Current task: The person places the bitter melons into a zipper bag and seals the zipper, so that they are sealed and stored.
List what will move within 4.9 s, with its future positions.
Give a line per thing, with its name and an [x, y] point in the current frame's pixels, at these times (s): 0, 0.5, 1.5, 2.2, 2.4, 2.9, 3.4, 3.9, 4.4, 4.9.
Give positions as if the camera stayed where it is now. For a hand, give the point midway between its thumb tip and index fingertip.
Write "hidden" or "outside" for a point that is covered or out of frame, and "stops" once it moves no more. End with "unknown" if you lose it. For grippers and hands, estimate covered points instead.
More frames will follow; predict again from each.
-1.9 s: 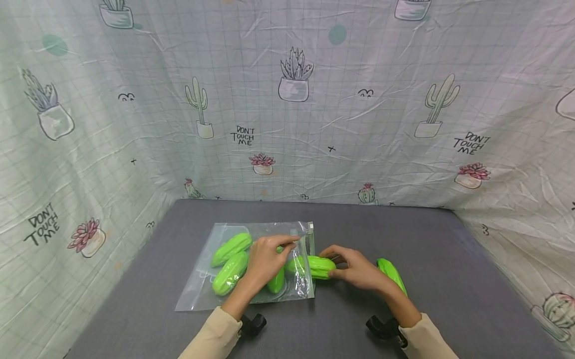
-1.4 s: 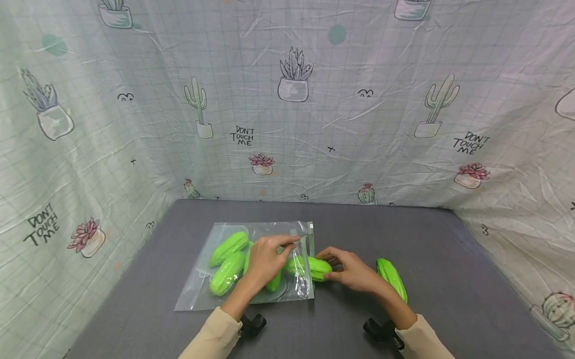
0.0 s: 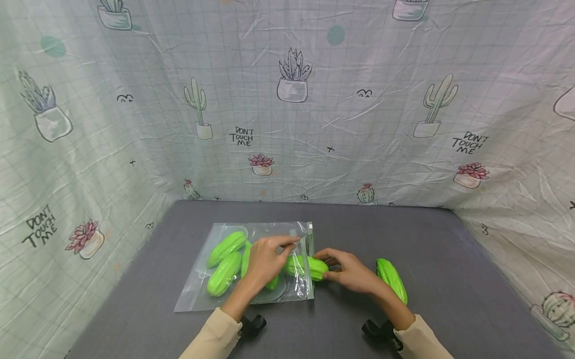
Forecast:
green bitter melon: [305, 267] [304, 267] [302, 266] [301, 265] [300, 265] [299, 264] [297, 263] [295, 261] [291, 261] [288, 264]
right hand: [315, 267] [313, 268] [311, 267] [310, 266] [309, 265] [308, 264] [307, 263] [306, 262] [303, 262] [302, 269]

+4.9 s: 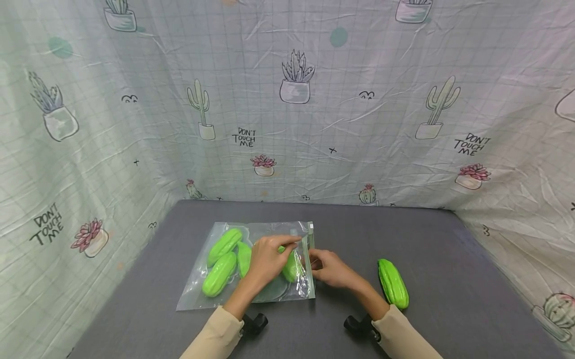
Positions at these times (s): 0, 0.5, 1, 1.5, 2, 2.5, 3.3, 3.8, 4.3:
right hand: [303, 269] [309, 269] [333, 260] [356, 256] [372, 256] [385, 257] [394, 267] [392, 275] [388, 271]

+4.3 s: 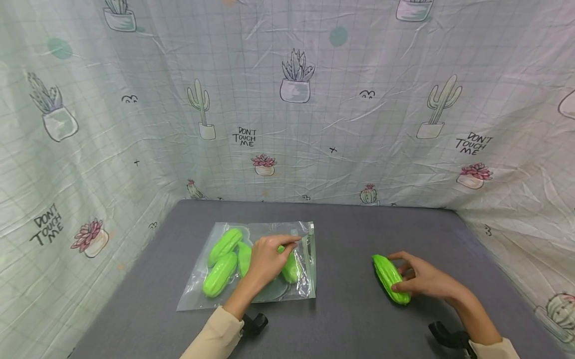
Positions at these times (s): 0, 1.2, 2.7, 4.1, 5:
green bitter melon: [391, 278] [369, 267] [339, 261] [327, 264] [323, 266]
right hand: [389, 272] [369, 266] [340, 262] [325, 265] [323, 267]

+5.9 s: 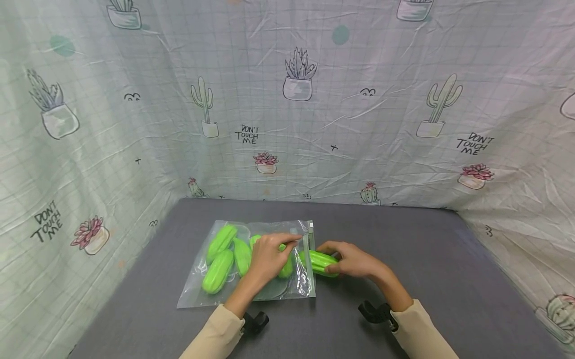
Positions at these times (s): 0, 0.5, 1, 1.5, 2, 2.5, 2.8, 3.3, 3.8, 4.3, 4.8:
green bitter melon: [320, 262] [318, 259] [318, 256] [318, 257] [315, 256] [313, 254] [312, 254] [310, 251] [309, 250] [306, 251] [304, 251]
right hand: [318, 263] [316, 258] [317, 257] [319, 258] [315, 257] [313, 256] [313, 255] [311, 253] stops

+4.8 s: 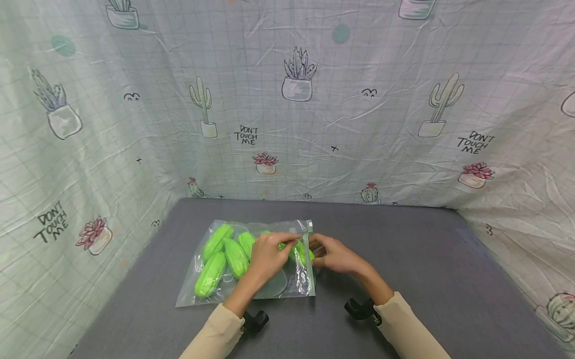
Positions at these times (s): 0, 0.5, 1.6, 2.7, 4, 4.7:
left hand: [297, 241] [298, 241] [298, 241] [301, 249] [291, 223] [294, 228]
right hand: [306, 255] [303, 255] [300, 259] [319, 265] [317, 276] [312, 278]

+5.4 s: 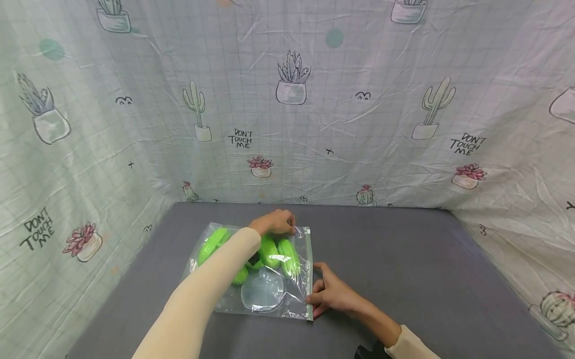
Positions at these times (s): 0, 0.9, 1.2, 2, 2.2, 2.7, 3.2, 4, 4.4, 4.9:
clear plastic zipper bag: [255, 272] [266, 291] [280, 292] [311, 295] stops
green bitter melon: [269, 251] [276, 258] [283, 262] [298, 267] stops
green bitter melon: [288, 257] [297, 255] [301, 253] [308, 247] stops
left hand: [292, 233] [280, 234] [278, 237] [276, 244] [273, 245] [272, 242] [274, 234] [275, 232] [278, 231] [279, 231]
right hand: [306, 282] [334, 264] [341, 256] [345, 233] [341, 230] [341, 227] [341, 228] [310, 222] [285, 226] [277, 227]

